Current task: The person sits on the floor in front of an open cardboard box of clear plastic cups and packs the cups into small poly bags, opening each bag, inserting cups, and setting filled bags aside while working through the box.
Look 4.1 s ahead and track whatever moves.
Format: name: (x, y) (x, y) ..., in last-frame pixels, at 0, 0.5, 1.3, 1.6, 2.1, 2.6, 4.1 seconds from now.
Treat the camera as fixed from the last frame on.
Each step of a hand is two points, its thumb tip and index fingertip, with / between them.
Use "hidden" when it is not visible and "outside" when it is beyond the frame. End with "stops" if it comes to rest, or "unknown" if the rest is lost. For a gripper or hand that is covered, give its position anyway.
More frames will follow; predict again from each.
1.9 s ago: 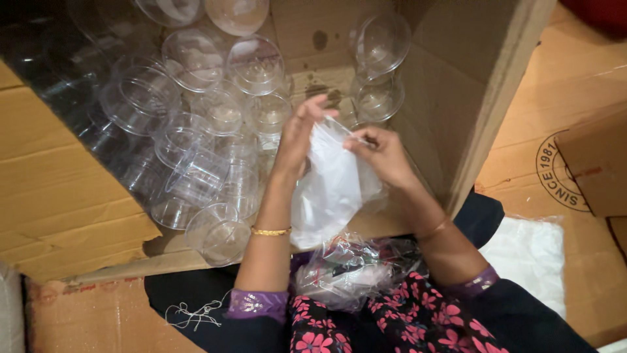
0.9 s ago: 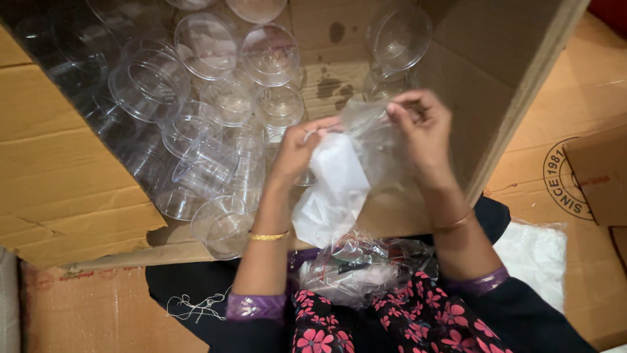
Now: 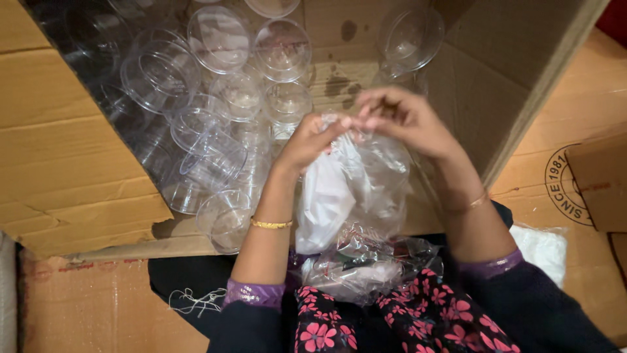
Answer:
bundle of white poly bags: (321, 196) (301, 201) (269, 129) (294, 150) (308, 157) (317, 173) (346, 164)
clear poly bag: (372, 181) (350, 174) (311, 83) (338, 105) (347, 97) (391, 181) hidden
clear plastic cup: (282, 50) (282, 50) (282, 50) (312, 74) (331, 93) (385, 169) hidden
left hand: (347, 122)/(360, 126) (301, 120)/(306, 132) (259, 39)/(259, 32) (291, 72)/(294, 61) (290, 73)/(288, 82) (342, 96)/(335, 111) (342, 120)/(331, 121)
right hand: (372, 127)/(363, 107) (374, 124)/(369, 148) (322, 31)/(311, 19) (347, 57)/(343, 54) (341, 70)/(334, 72) (384, 159)/(363, 157) (370, 129)/(373, 128)

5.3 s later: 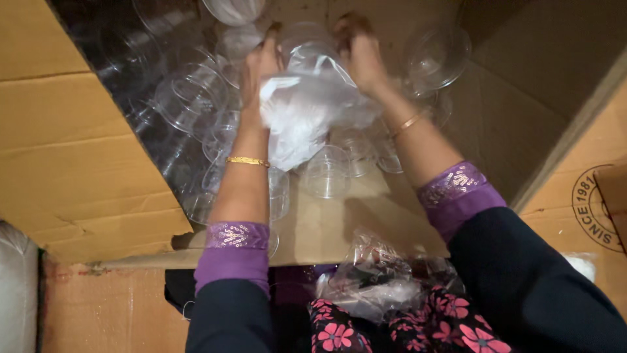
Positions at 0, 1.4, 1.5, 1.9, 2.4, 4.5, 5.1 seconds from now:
bundle of white poly bags: (292, 132) (305, 157) (306, 160) (320, 167) (357, 213) (283, 218) (281, 222)
clear poly bag: (321, 93) (350, 94) (347, 98) (347, 151) (430, 246) hidden hidden
clear plastic cup: (309, 49) (345, 103) (344, 105) (354, 143) (451, 197) hidden hidden
clear plastic cup: (436, 56) (436, 56) (436, 56) (436, 56) (436, 56) (428, 51) (362, 149)
clear plastic cup: (427, 106) (427, 106) (427, 106) (427, 106) (427, 106) (427, 106) (409, 105)
left hand: (275, 34)/(277, 41) (297, 94)/(299, 92) (291, 99)/(294, 98) (332, 99)/(330, 96) (403, 156)/(394, 149) (315, 167)/(305, 140) (307, 172)/(289, 143)
right hand: (340, 38)/(334, 29) (355, 105)/(350, 99) (349, 98)/(337, 96) (384, 104)/(340, 119) (482, 207)/(450, 197) (418, 53)/(427, 16) (398, 108)/(395, 67)

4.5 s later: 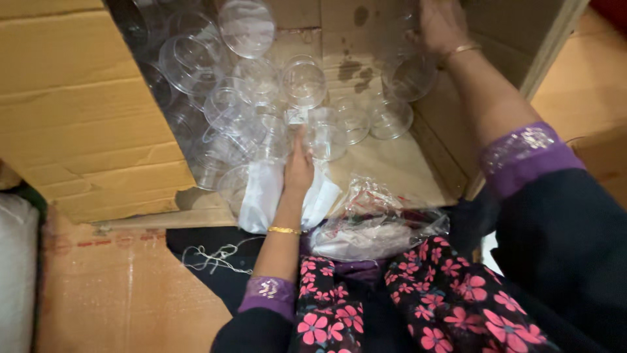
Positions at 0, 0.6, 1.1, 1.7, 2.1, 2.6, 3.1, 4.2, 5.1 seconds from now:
bundle of white poly bags: (279, 196) (277, 200) (277, 201) (308, 180) (312, 192) (310, 194) (288, 202) (332, 181) (331, 179)
clear poly bag: hidden hidden hidden hidden (331, 167) (349, 174) (335, 170) (439, 201) hidden
clear plastic cup: (416, 29) (355, 128) hidden hidden hidden hidden hidden hidden hidden
clear plastic cup: (409, 75) (399, 78) (356, 134) hidden hidden hidden (341, 155) (446, 176) hidden
left hand: (311, 147)/(300, 119) (302, 151)/(285, 122) (304, 149)/(284, 118) (283, 112)/(293, 102) (315, 137)/(306, 143) (319, 140)/(311, 148) (311, 143)/(312, 123) (366, 122)/(368, 130) (346, 122)/(353, 124)
right hand: (407, 34)/outside (389, 89)/(386, 49) (365, 145)/(369, 112) (330, 152)/(330, 148) (349, 144)/(345, 142) (419, 128)/(405, 140) (366, 136)/(364, 133) (449, 155)/(434, 156) (356, 140)/(352, 137)

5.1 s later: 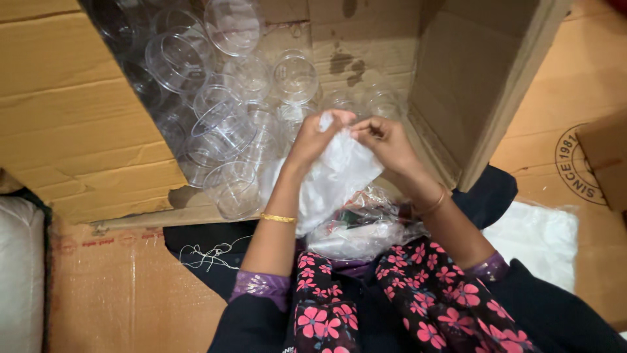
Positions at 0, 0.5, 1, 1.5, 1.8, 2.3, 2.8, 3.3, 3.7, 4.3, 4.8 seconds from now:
bundle of white poly bags: (328, 175) (319, 188) (319, 188) (306, 179) (321, 176) (313, 185) (311, 190) (316, 171) (321, 183) (324, 182) (332, 178)
clear poly bag: hidden (348, 163) (360, 163) (357, 137) (367, 125) (360, 143) (357, 119) (408, 145) (540, 174) hidden hidden
clear plastic cup: hidden hidden hidden hidden hidden (358, 135) (361, 145) (407, 140) (558, 165) hidden hidden
left hand: (340, 116)/(348, 118) (342, 123)/(345, 134) (339, 135)/(329, 145) (336, 120)/(331, 113) (339, 105)/(339, 92) (333, 123)/(336, 115) (337, 136)/(334, 135) (350, 107)/(357, 98) (351, 121)/(355, 115) (346, 117)/(358, 121) (348, 121)/(351, 120)
right hand: (352, 134)/(347, 131) (366, 123)/(363, 127) (431, 117)/(425, 122) (381, 118)/(378, 104) (376, 97)/(374, 99) (379, 126)/(371, 112) (373, 134)/(368, 134) (398, 126)/(371, 134) (560, 135)/(567, 135) (607, 48)/(591, 51) (375, 130)/(371, 123)

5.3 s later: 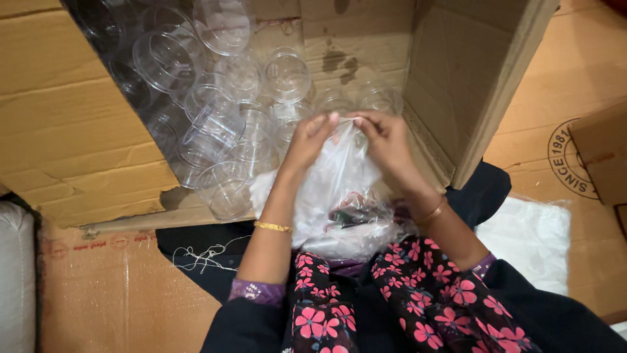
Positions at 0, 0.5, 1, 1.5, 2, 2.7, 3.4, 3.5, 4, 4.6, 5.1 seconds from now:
bundle of white poly bags: (313, 191) (290, 199) (305, 192) (323, 189) (327, 187) (333, 184) (332, 186) (327, 187) (295, 210) (272, 196) (278, 192)
clear poly bag: (345, 167) (347, 189) (359, 126) (356, 119) (397, 155) (562, 42) hidden hidden hidden hidden hidden
clear poly bag: hidden hidden hidden hidden hidden hidden hidden (343, 152) (311, 184) (256, 149) (278, 140)
clear plastic cup: hidden hidden (333, 138) (354, 142) (395, 152) (570, 42) hidden hidden hidden hidden hidden
clear plastic cup: (213, 130) (213, 130) (213, 130) (213, 130) (213, 130) (213, 130) (213, 130) (213, 130) (213, 130) (224, 128) (270, 134)
left hand: (336, 120)/(334, 135) (302, 145)/(293, 148) (304, 119)/(300, 116) (330, 133)/(332, 141) (354, 99)/(358, 103) (345, 118)/(353, 119) (338, 111)/(341, 120) (325, 110)/(330, 108) (262, 129)/(277, 136) (207, 145)/(203, 134) (257, 115)/(257, 111)
right hand: (359, 125)/(353, 120) (377, 117)/(366, 122) (339, 122)/(336, 117) (370, 123)/(364, 121) (385, 145)/(371, 142) (607, 16)/(597, 13) (361, 116)/(359, 112) (355, 116)/(352, 110) (325, 125)/(320, 134) (261, 107)/(247, 98) (290, 107)/(288, 109)

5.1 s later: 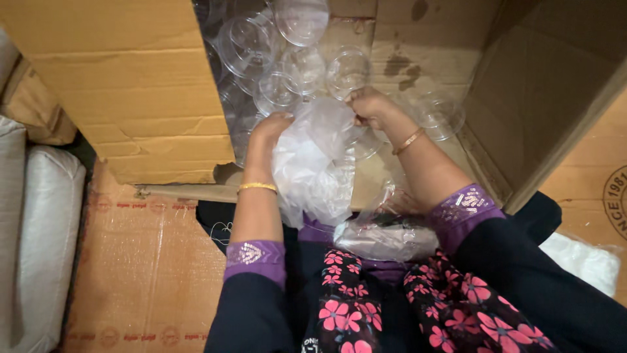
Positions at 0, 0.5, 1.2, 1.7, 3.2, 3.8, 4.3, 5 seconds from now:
bundle of white poly bags: (309, 186) (335, 185) (354, 177) (344, 179) (299, 179) (340, 185) (360, 182) (354, 178)
clear poly bag: (318, 135) (367, 142) (579, 216) hidden hidden hidden hidden hidden
clear poly bag: hidden hidden hidden hidden (356, 153) (408, 104) (427, 148) outside
clear plastic cup: (318, 127) (371, 132) (593, 201) hidden hidden hidden hidden hidden
clear plastic cup: hidden hidden hidden hidden (353, 136) (383, 151) (425, 148) outside
left hand: (303, 108)/(303, 104) (343, 115)/(345, 114) (368, 106)/(370, 104) (349, 102)/(363, 117) (325, 114)/(325, 107) (361, 136)/(358, 131) (385, 110)/(386, 113) (385, 115)/(388, 120)
right hand: (337, 105)/(335, 107) (378, 116)/(375, 110) (579, 191)/(574, 191) unknown

